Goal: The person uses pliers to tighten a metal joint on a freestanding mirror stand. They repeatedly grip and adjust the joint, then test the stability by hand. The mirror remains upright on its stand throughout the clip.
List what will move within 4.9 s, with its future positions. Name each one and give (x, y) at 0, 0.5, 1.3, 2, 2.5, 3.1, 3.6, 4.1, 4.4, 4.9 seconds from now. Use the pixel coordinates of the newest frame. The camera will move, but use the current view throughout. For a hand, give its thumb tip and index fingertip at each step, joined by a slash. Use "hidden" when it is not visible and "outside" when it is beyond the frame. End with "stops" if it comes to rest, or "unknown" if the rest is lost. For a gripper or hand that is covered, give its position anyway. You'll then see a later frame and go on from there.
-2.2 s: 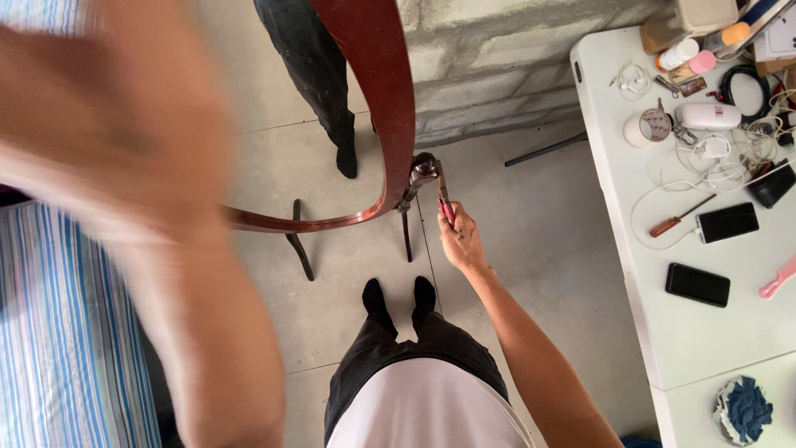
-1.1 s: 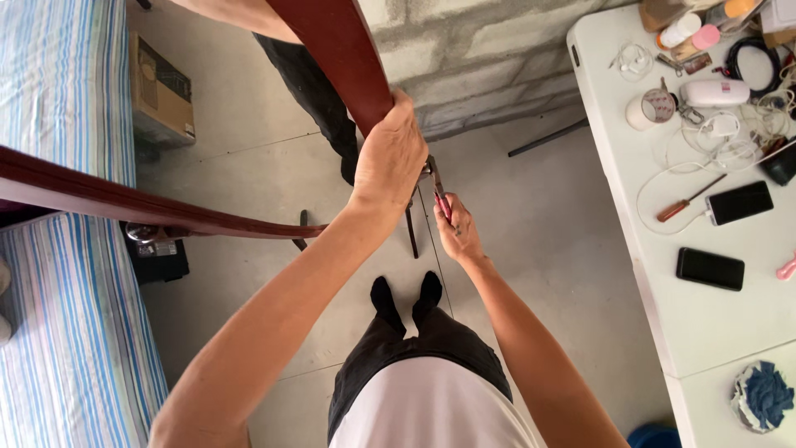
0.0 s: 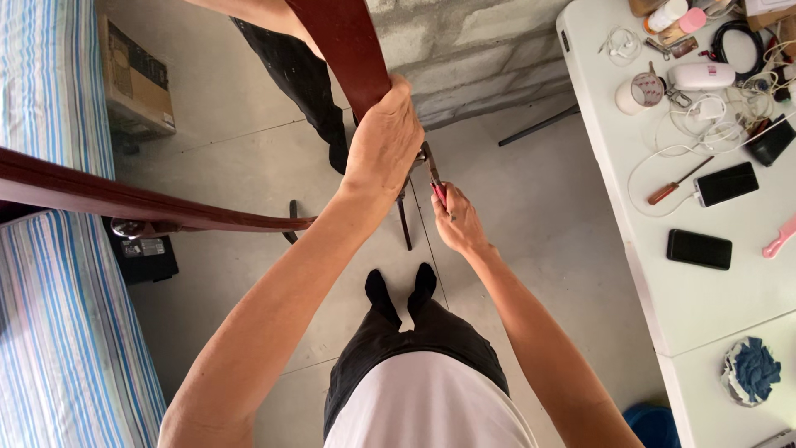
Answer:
oval mirror with red wooden frame: (218, 112) (214, 102) (212, 106) (200, 101) (214, 106) (222, 93) (224, 99) (230, 99) (235, 96) (235, 106)
right hand: (436, 196)/(440, 194) (437, 189)/(438, 180) (438, 197)/(442, 192) (437, 191)/(438, 181) (442, 194)/(450, 198) (435, 185)/(438, 177) (441, 197)/(448, 200) (435, 188)/(436, 184) (435, 185)/(437, 178) (439, 198)/(447, 200)

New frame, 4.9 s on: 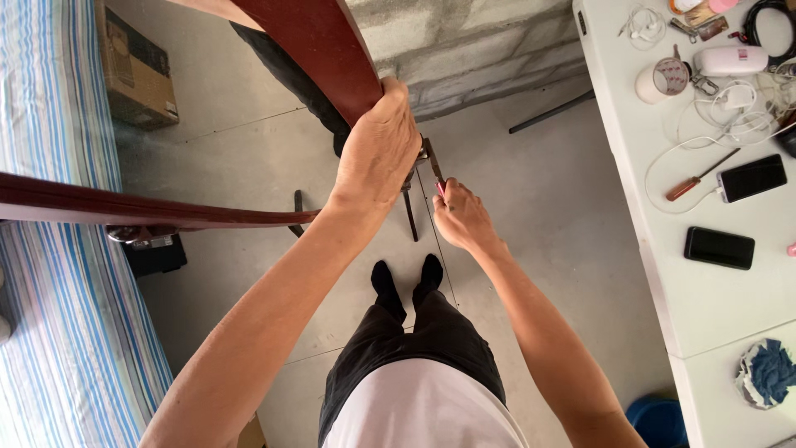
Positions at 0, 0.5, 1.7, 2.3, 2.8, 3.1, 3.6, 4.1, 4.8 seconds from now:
red-handled pliers: (438, 175) (437, 175) (433, 175) (435, 174) (446, 201) (431, 201) (416, 174) (417, 110) (300, 217)
oval mirror with red wooden frame: (211, 115) (210, 109) (213, 117) (213, 120) (215, 115) (213, 117) (185, 117) (185, 120) (201, 135)
left hand: (379, 135)/(372, 106) (382, 143)/(373, 114) (366, 135)/(356, 118) (371, 138)/(362, 111) (371, 131)/(362, 110) (374, 140)/(365, 123) (361, 97)/(351, 67) (386, 114)/(375, 69) (320, 229)/(272, 199)
right hand: (440, 197)/(448, 197) (433, 182)/(435, 176) (434, 191)/(437, 184) (434, 188)/(437, 168) (438, 212)/(433, 207) (427, 211)/(425, 203) (397, 176)/(402, 160) (375, 159)/(392, 112) (369, 185)/(343, 148)

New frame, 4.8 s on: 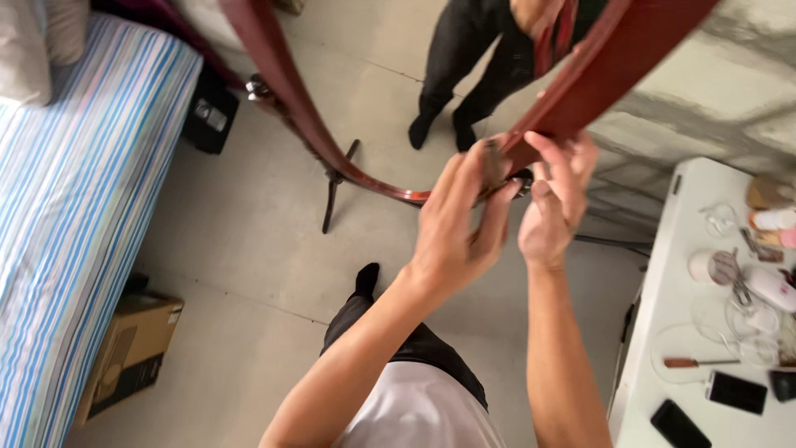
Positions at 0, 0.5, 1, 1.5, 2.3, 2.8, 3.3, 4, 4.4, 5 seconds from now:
red-handled pliers: (493, 168) (328, 305) (323, 272) (182, 100) (284, 134) (279, 129) (270, 141) (270, 138) (271, 141) (283, 141)
oval mirror with red wooden frame: (429, 62) (434, 60) (477, 81) (498, 101) (504, 103) (495, 105) (494, 105) (485, 108) (503, 120) (500, 122)
left hand: (499, 188)/(484, 141) (340, 295)/(340, 276) (308, 305)/(314, 291) (199, 151)/(201, 133) (270, 164)/(270, 149) (263, 161)/(269, 147) (270, 154)/(270, 163) (261, 153)/(269, 164) (265, 158)/(269, 167) (276, 158)/(285, 161)
right hand: (538, 178)/(527, 138) (532, 192)/(537, 168) (574, 236)/(581, 220) (615, 236)/(624, 227) (616, 238)/(613, 224) (608, 237)/(604, 224) (618, 229)/(649, 200) (615, 217)/(631, 193) (633, 226)/(649, 213) (625, 219)/(633, 204)

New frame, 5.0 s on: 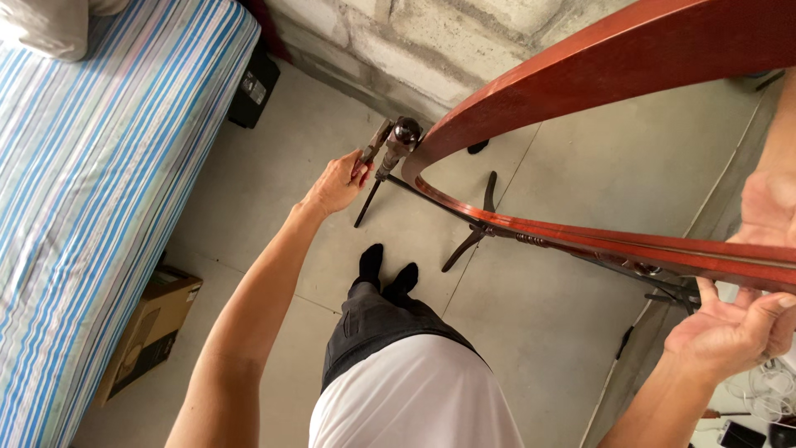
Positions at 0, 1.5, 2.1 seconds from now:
left hand: (360, 168)/(368, 172) (368, 166)/(366, 175) (351, 175)/(355, 181)

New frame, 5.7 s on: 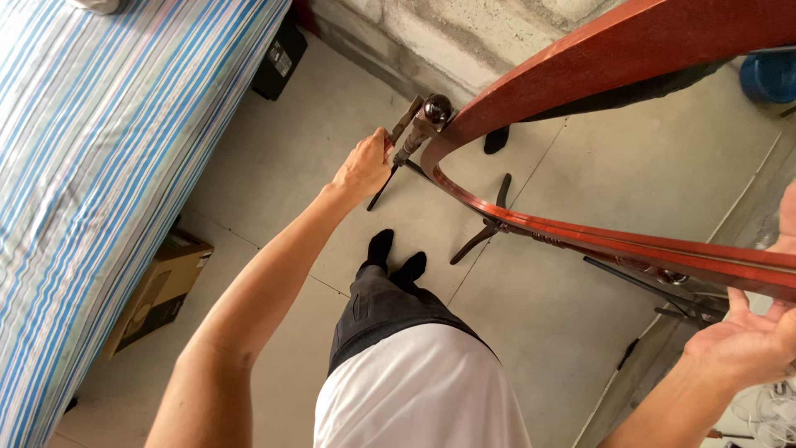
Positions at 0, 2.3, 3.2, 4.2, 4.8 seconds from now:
red-handled pliers: (397, 131) (398, 131) (398, 120) (391, 156) (768, 334)
oval mirror with red wooden frame: hidden hidden (656, 140) (691, 134) outside
left hand: (384, 149)/(390, 142) (386, 154)/(386, 154) (379, 134)/(378, 150) (406, 185)/(393, 175) (759, 356)/(759, 321)

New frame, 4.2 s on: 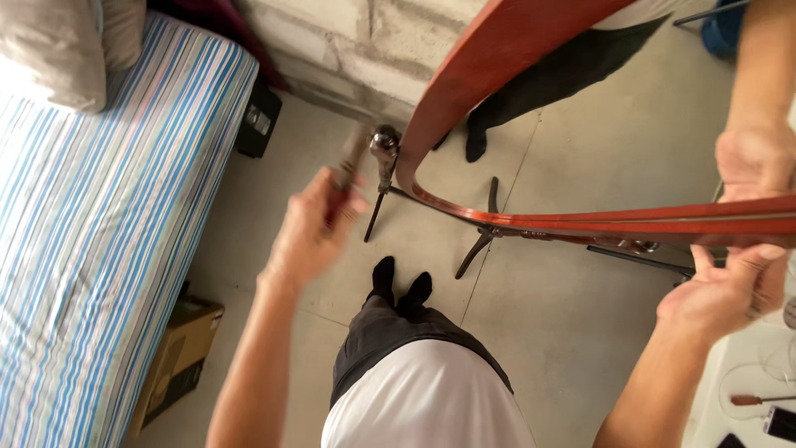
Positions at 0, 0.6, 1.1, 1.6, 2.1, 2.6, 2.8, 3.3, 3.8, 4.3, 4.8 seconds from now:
red-handled pliers: (346, 178) (709, 288) outside outside outside (735, 305) (741, 300) (738, 328) (750, 397) outside outside
oval mirror with red wooden frame: (603, 112) (525, 56) (425, 55) (369, 55) (420, 63) (442, 5) (456, 7) (457, 13) (468, 58) (507, 250) (507, 250)
left hand: (364, 203)/(353, 195) (702, 311)/(700, 276) outside outside outside (752, 275)/(652, 225) (677, 207)/(646, 184) (646, 191)/(642, 191) (680, 254)/(654, 238) outside outside
right hand: (774, 249)/(756, 230) (765, 239)/(732, 243) outside/(756, 216) (683, 265)/(660, 230) (672, 262)/(730, 234) (689, 287)/(710, 293) (685, 285)/(718, 290) (687, 307)/(711, 314) (702, 368)/(733, 382) outside outside

